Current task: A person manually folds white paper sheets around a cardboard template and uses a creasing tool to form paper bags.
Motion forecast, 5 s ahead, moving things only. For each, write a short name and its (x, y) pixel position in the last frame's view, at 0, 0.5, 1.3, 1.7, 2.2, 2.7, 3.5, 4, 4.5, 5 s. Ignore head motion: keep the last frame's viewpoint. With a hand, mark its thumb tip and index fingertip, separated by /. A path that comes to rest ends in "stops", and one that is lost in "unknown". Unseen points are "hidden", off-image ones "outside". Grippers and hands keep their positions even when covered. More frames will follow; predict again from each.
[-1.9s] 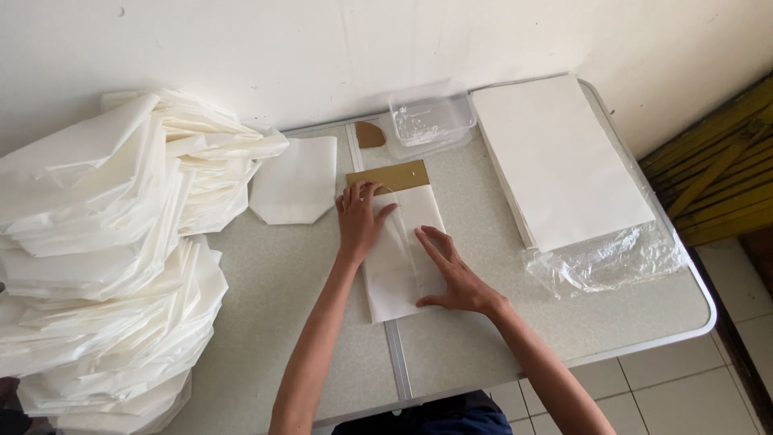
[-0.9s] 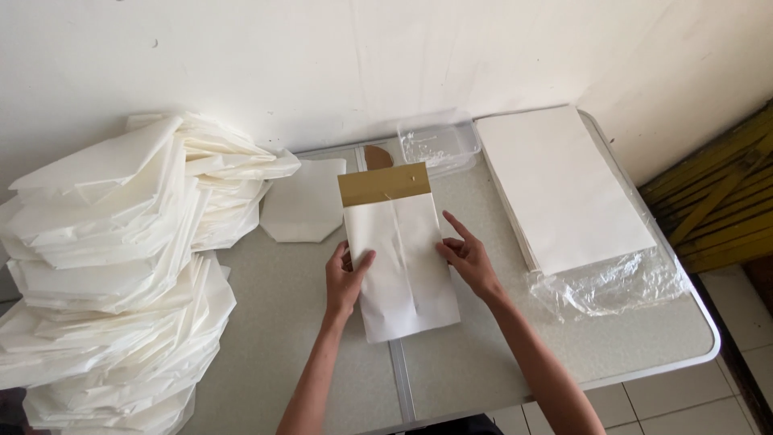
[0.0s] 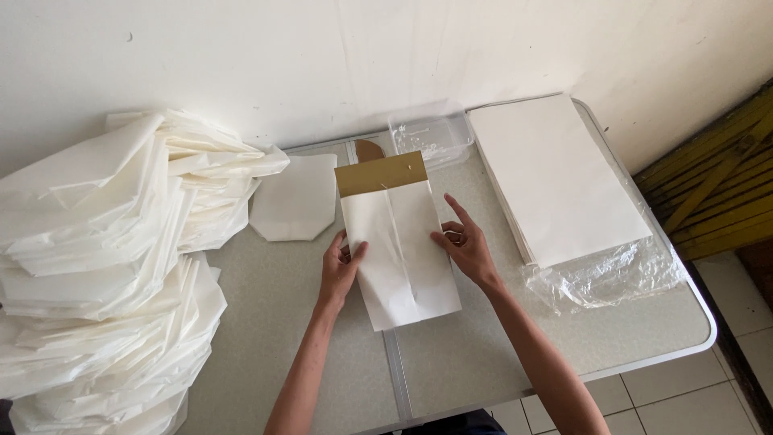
white paper bag: (399, 254) (410, 235) (405, 276) (402, 276) (396, 272) (396, 271) (404, 273) (401, 269) (402, 269) (408, 271)
brown cardboard template: (382, 175) (400, 151) (381, 200) (379, 200) (381, 196) (381, 198) (380, 201) (386, 196) stops
left hand: (367, 243)/(356, 228) (387, 301)/(371, 252) (406, 240)/(411, 222) (413, 224)/(415, 213) (415, 217)/(425, 215) (412, 219)/(424, 211) (380, 237)/(387, 206) (379, 236)/(377, 216) (389, 291)/(384, 255) (385, 322)/(386, 277)
right hand: (436, 236)/(449, 195) (456, 222)/(478, 186) (432, 252)/(443, 208) (430, 231)/(446, 195) (423, 226)/(443, 179) (440, 306)/(456, 232) (413, 239)/(403, 204) (387, 245)/(381, 208) (387, 246)/(384, 208) (393, 249)/(389, 209)

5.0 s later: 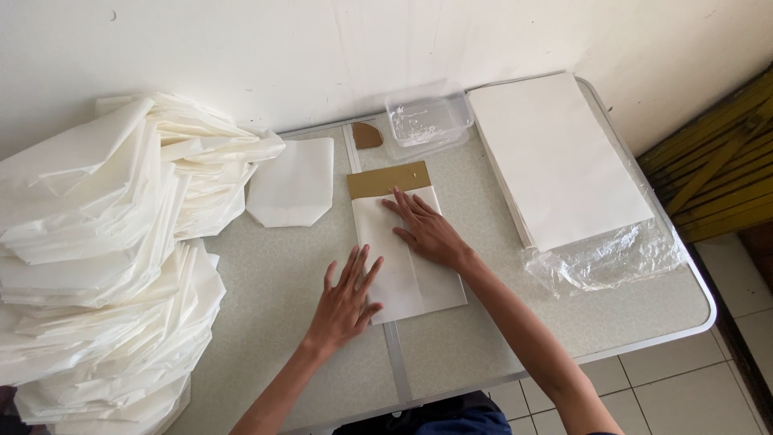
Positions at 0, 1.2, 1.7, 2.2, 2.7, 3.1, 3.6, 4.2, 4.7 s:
white paper bag: (407, 254) (405, 249) (405, 249) (403, 249) (402, 247) (399, 245) stops
left hand: (385, 305)/(385, 260) (383, 264)/(385, 247) (377, 272)/(385, 250) (373, 262)/(385, 251) (375, 264)/(383, 253) (373, 257)/(377, 259) (378, 264)/(377, 236) (382, 265)/(377, 233) (382, 264)/(375, 229)
right hand: (392, 232)/(387, 192) (421, 314)/(376, 279) (418, 306)/(374, 278) (409, 295)/(374, 273) (406, 285)/(376, 269) (408, 258)/(401, 207) (403, 252)/(417, 200) (401, 240)/(435, 180) (395, 237)/(400, 189)

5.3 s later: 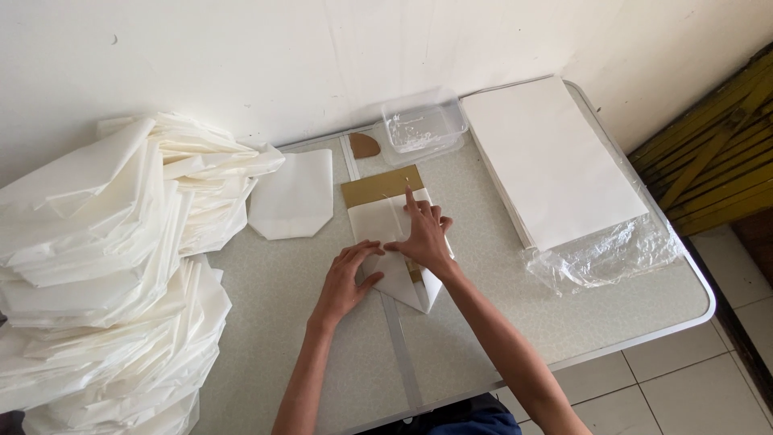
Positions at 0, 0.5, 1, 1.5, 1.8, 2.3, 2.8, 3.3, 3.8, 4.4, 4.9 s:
left hand: (384, 273)/(385, 249) (377, 276)/(391, 262) (411, 251)/(406, 244) (413, 236)/(405, 237) (408, 231)/(403, 234) (408, 231)/(403, 233) (405, 228)/(394, 221) (406, 225)/(394, 218) (404, 230)/(402, 212) (383, 263)/(386, 249) (389, 265)/(382, 235)
right hand: (382, 247)/(407, 189) (426, 241)/(424, 205) (435, 252)/(430, 228) (439, 251)/(434, 226) (438, 252)/(432, 226) (436, 252)/(435, 222) (419, 235)/(438, 188) (420, 245)/(439, 189) (446, 259)/(432, 215) (431, 251)/(413, 213) (394, 281)/(391, 229)

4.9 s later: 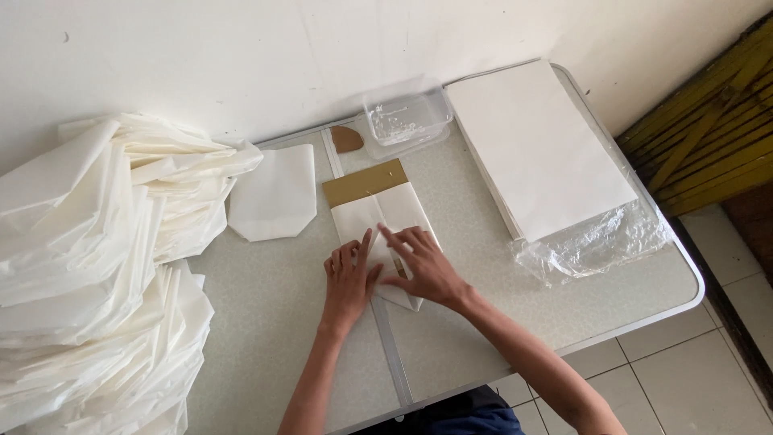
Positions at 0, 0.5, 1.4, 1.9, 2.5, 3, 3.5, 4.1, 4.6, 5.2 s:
brown cardboard template: (365, 184) (370, 184) (372, 183) (371, 177) (367, 176) (375, 177) (380, 175) (377, 173) (376, 173) (370, 178)
left hand: (378, 264)/(370, 233) (379, 281)/(372, 242) (391, 273)/(429, 255) (417, 261)/(428, 241) (389, 236)/(401, 212) (379, 251)/(373, 237) (373, 249)/(371, 239) (372, 248)/(367, 232) (375, 251)/(376, 241) (375, 257)/(381, 257)
right hand: (382, 280)/(379, 228) (375, 292)/(365, 232) (440, 259)/(462, 216) (425, 273)/(447, 221) (422, 256)/(421, 219) (407, 247)/(405, 203) (402, 244)/(405, 205) (407, 248)/(406, 208) (409, 249)/(402, 214) (409, 252)/(400, 220)

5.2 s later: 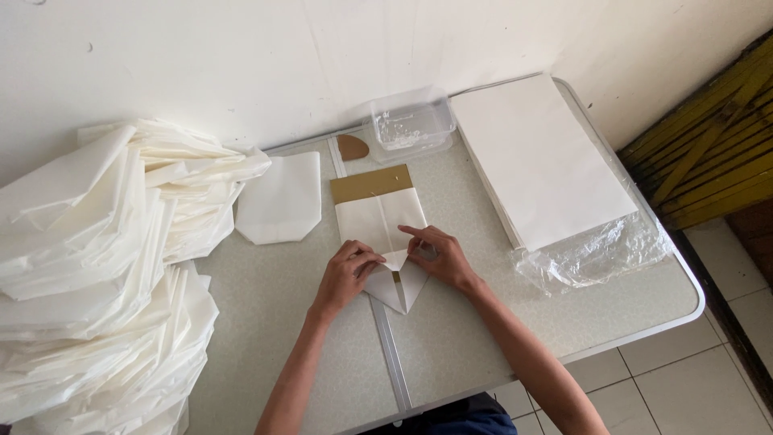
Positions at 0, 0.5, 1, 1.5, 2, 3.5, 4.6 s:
left hand: (376, 263)/(382, 263) (374, 269)/(380, 271) (382, 269)/(380, 272) (385, 280)/(391, 271) (405, 268)/(398, 258) (394, 264)/(400, 257) (395, 265)/(401, 256)
right hand: (410, 257)/(401, 226) (416, 258)/(399, 232) (412, 252)/(404, 221) (412, 250)/(410, 219) (412, 250)/(411, 217) (406, 293)/(397, 284) (407, 309)/(393, 309)

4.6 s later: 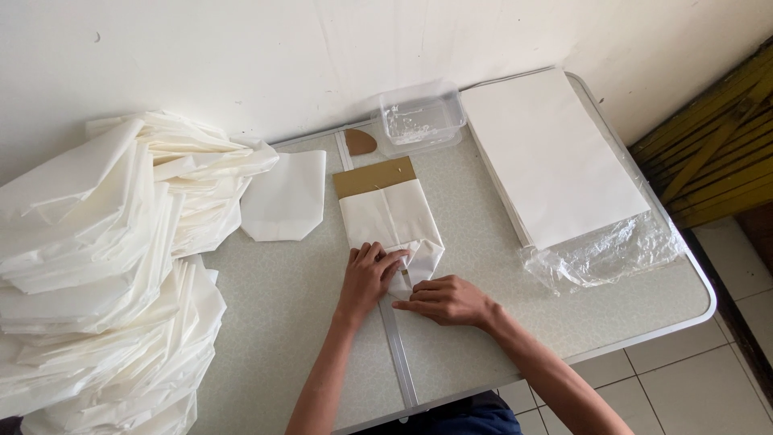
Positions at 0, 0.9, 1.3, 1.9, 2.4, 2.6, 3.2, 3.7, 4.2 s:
left hand: (400, 262)/(407, 253) (397, 262)/(404, 257) (404, 280)/(395, 272) (403, 275)/(393, 276) (402, 267)/(396, 271) (399, 263)/(392, 265) (400, 257)/(393, 262) (397, 267)/(394, 262) (392, 276)/(393, 280)
right hand: (412, 308)/(398, 307) (407, 272)/(399, 270) (405, 263)/(400, 262) (412, 272)/(404, 246) (409, 268)/(407, 233) (409, 267)/(408, 231) (404, 262)/(414, 221) (411, 262)/(406, 229) (413, 269)/(406, 237)

